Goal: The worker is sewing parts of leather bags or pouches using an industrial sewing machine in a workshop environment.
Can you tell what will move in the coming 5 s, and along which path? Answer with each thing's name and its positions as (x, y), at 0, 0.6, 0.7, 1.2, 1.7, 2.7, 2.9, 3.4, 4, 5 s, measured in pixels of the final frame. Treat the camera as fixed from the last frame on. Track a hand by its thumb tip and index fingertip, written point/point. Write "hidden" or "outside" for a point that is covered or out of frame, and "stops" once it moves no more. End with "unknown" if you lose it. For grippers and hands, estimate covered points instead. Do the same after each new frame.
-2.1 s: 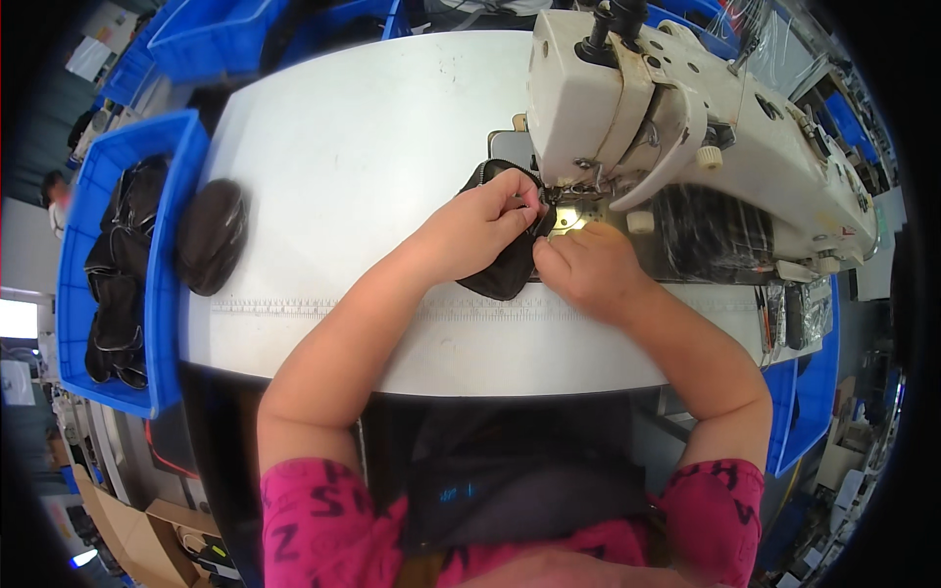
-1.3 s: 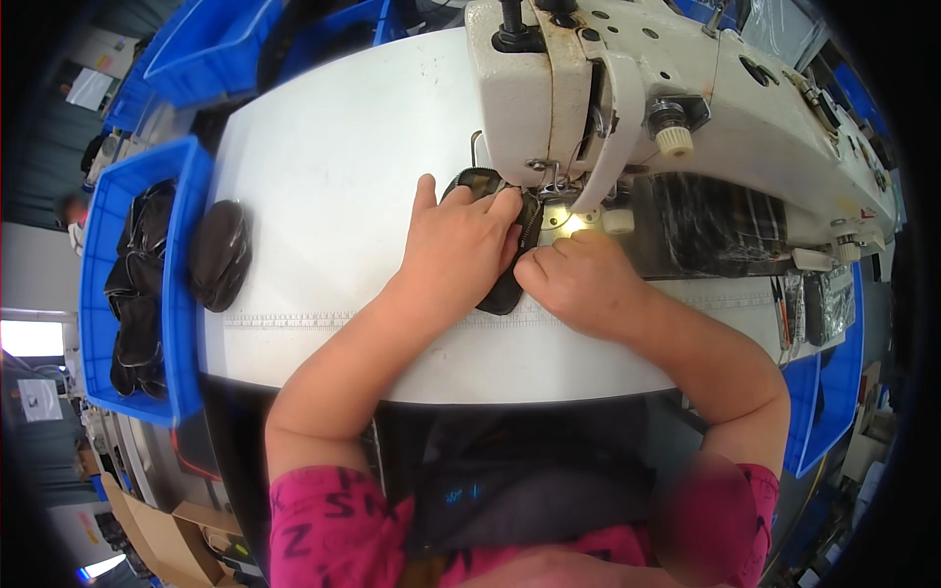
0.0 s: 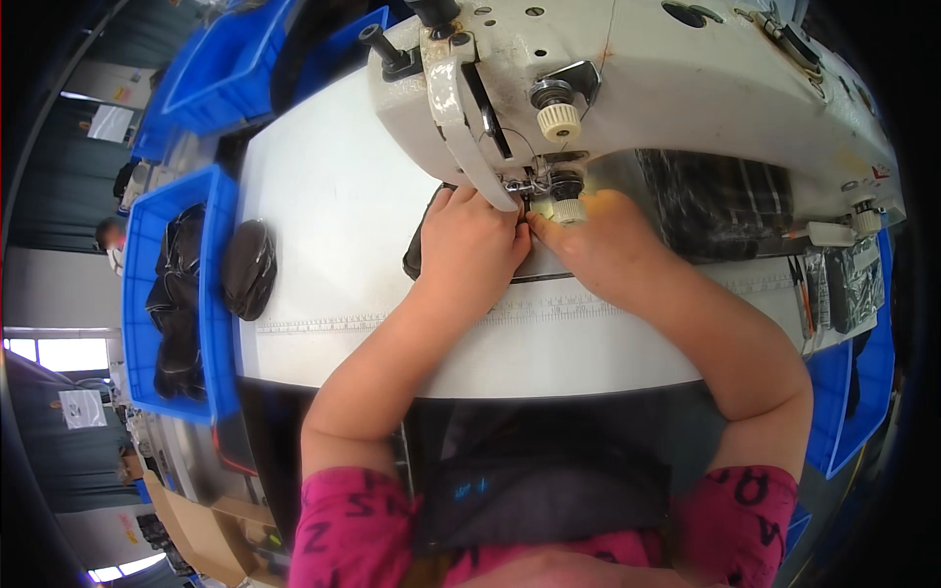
black zippered pouch with plaid panel: (459, 240) (459, 245) (460, 245) (459, 243) (460, 219) (475, 236) (477, 232) (484, 229) (486, 229) (475, 192)
left hand: (517, 226)/(506, 216) (511, 225)/(506, 202) (513, 226)/(508, 203) (511, 231)/(516, 218) (509, 253)/(526, 222) (497, 316)/(523, 250) (483, 301)/(493, 269) (498, 291)/(501, 266) (510, 300)/(518, 274) (512, 251)/(508, 233)
right hand: (567, 240)/(564, 243) (561, 250)/(558, 248) (560, 252)/(557, 249) (567, 248)/(544, 234) (568, 239)/(559, 227) (574, 251)/(550, 223) (567, 259)/(548, 235) (553, 272)/(548, 263) (563, 290)/(559, 281) (567, 243)/(548, 220)

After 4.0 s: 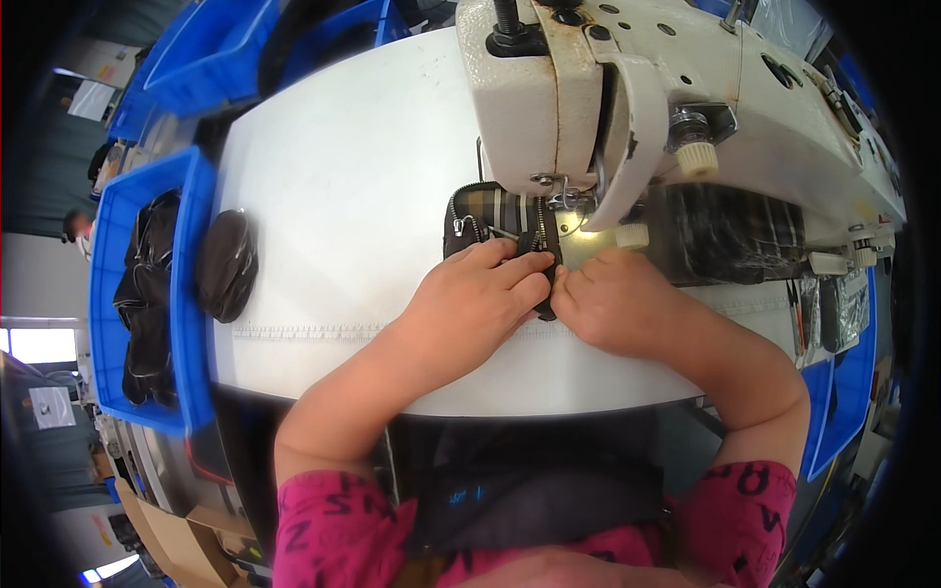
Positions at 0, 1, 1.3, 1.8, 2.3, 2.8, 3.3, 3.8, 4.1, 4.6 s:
black zippered pouch with plaid panel: (500, 235) (490, 195) (487, 182) (480, 207) (309, 443) hidden hidden hidden hidden hidden
black zippered pouch shell: (228, 265) (228, 265) (228, 265) (228, 265) (228, 265) (223, 263) (227, 251) (434, 285) (451, 277) (445, 280)
plaid fabric panel: (735, 231) (735, 231) (735, 231) (735, 231) (735, 231) (735, 231) (735, 231) (735, 231) (735, 231) (726, 203)
left hand: (523, 313)/(535, 286) (527, 260)/(526, 242) (535, 257)/(528, 235) (538, 266)/(531, 241) (350, 449)/(333, 435) (230, 292)/(217, 282) (214, 265)/(216, 266) (423, 302)/(407, 296) (437, 255)/(419, 231) (422, 261)/(409, 251)
right hand: (576, 303)/(573, 294) (582, 255)/(564, 230) (596, 283)/(570, 256) unknown

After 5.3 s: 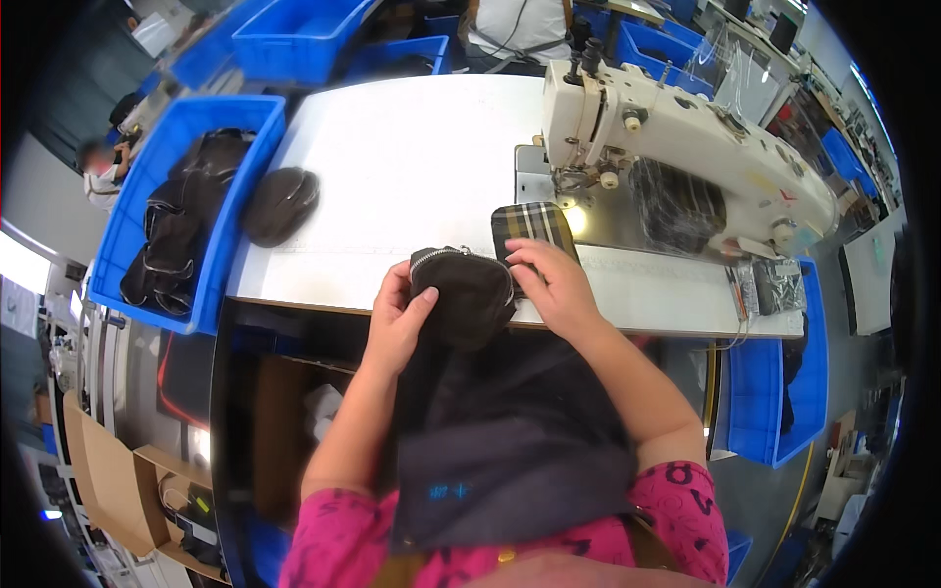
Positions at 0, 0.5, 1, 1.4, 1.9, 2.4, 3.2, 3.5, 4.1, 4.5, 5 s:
black zippered pouch shell: (463, 295) (497, 375) (518, 392) (516, 368) (495, 370) (512, 324) (524, 251) (506, 265) stops
plaid fabric panel: (534, 240) (539, 250) (539, 250) (539, 250) (539, 250) (539, 247) (548, 236) (551, 291) (544, 237) hidden hidden
left hand: (436, 290)/(429, 263) (483, 360)/(480, 349) (500, 386)/(492, 380) (471, 350)/(477, 351) (469, 307)/(484, 327) (511, 294)/(510, 287) (541, 194)/(539, 201) (537, 217)/(534, 220) (538, 215)/(535, 210) (537, 216)/(533, 206) (535, 215)/(529, 205)
right hand: (521, 271)/(517, 268) (506, 364)/(517, 381) (516, 369)/(530, 390) (543, 319)/(534, 341) (524, 370)/(519, 371) (567, 300)/(561, 295) (557, 283)/(549, 245) (564, 273)/(563, 258) (563, 279)/(554, 260) stops

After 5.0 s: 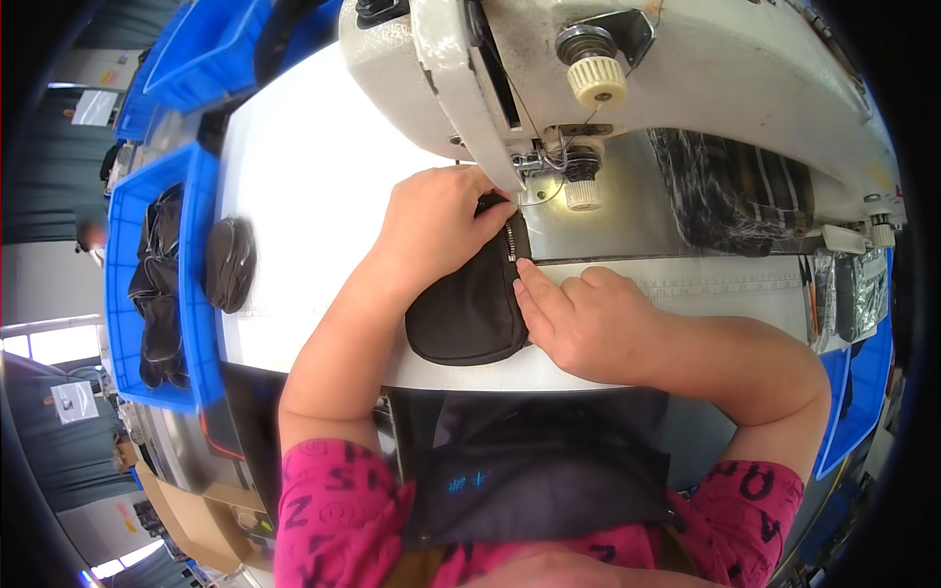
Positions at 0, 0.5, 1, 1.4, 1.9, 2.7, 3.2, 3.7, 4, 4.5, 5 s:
black zippered pouch shell: (466, 285) (470, 284) (477, 223) (475, 217) (466, 198) (464, 192) (459, 175) (458, 172) (457, 171) (455, 163) (457, 157)
left hand: (503, 208)/(492, 195) (509, 201)/(498, 187) (511, 145)/(521, 121) (509, 128)/(517, 113) (510, 264)/(525, 209) (507, 253)/(523, 218) (506, 235)/(519, 193) (505, 229)/(513, 201) (511, 222)/(521, 196) (509, 205)/(522, 183) (509, 203)/(510, 181)
right hand: (554, 315)/(539, 288) (555, 316)/(544, 289) (553, 264)/(542, 216) (546, 258)/(538, 208) (551, 260)/(555, 227) (554, 282)/(545, 249) (552, 269)/(540, 233) (550, 270)/(537, 235) (553, 267)/(540, 231) (545, 255)/(537, 213) (535, 253)/(528, 207)

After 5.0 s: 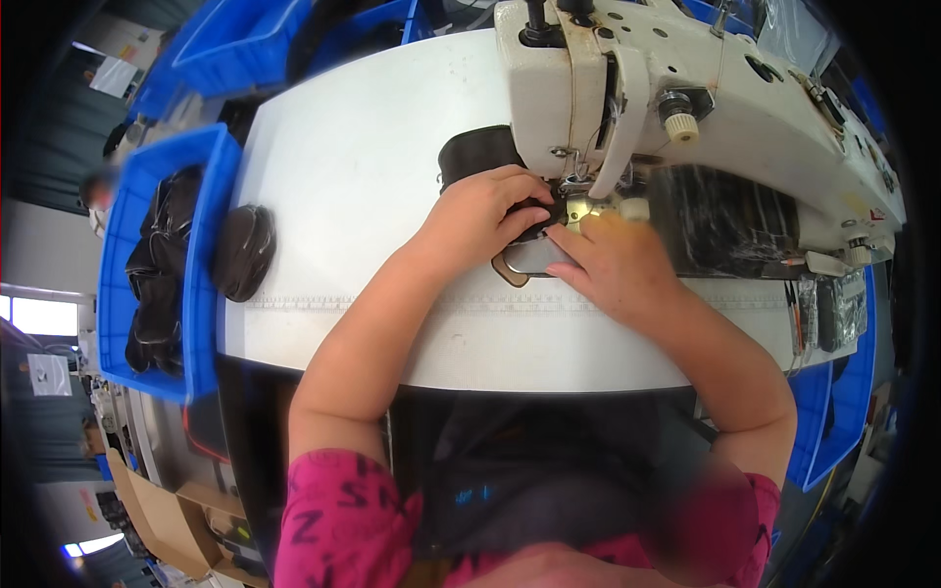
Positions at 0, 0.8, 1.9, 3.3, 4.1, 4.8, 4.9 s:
black zippered pouch shell: (497, 176) (496, 176) (491, 185) (492, 190) (484, 194) stops
right hand: (557, 270)/(554, 227) (572, 219)/(575, 219) (562, 212)/(554, 200) (575, 280)/(565, 255) (578, 272)/(554, 233) stops

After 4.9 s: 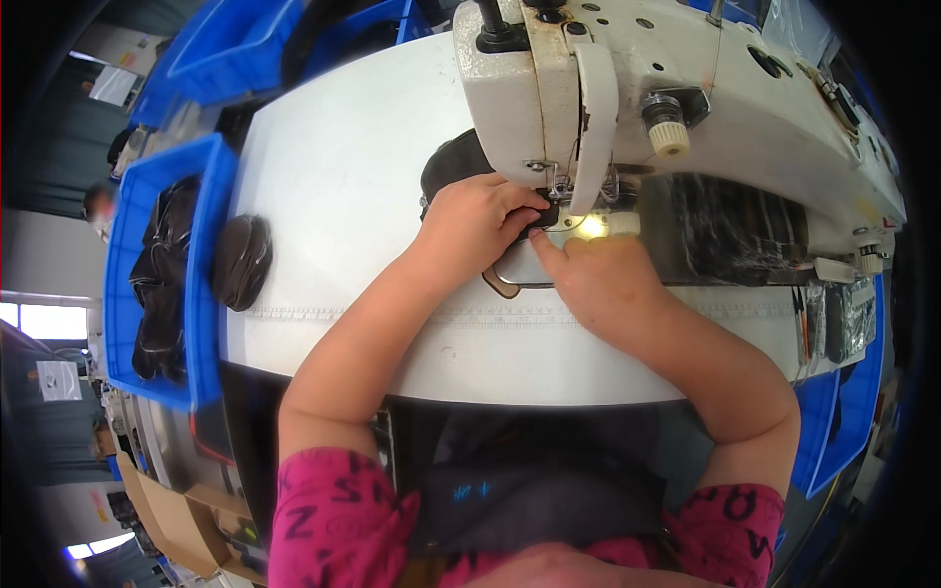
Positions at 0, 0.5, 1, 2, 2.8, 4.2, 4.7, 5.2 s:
black zippered pouch shell: (476, 194) (475, 202) (475, 212) (477, 226) stops
left hand: (530, 218)/(534, 207) (535, 215)/(537, 207) (529, 215)/(533, 204) (522, 275)/(541, 225) (532, 280)/(546, 228) (531, 244)/(539, 218) (526, 275)/(551, 246) (535, 281)/(557, 245)
right hand: (572, 274)/(548, 236) (576, 271)/(551, 234) (578, 267)/(553, 230) (584, 272)/(563, 242) (594, 270)/(581, 252) (562, 293)/(557, 277) (564, 319)/(555, 283) (564, 322)/(554, 284)

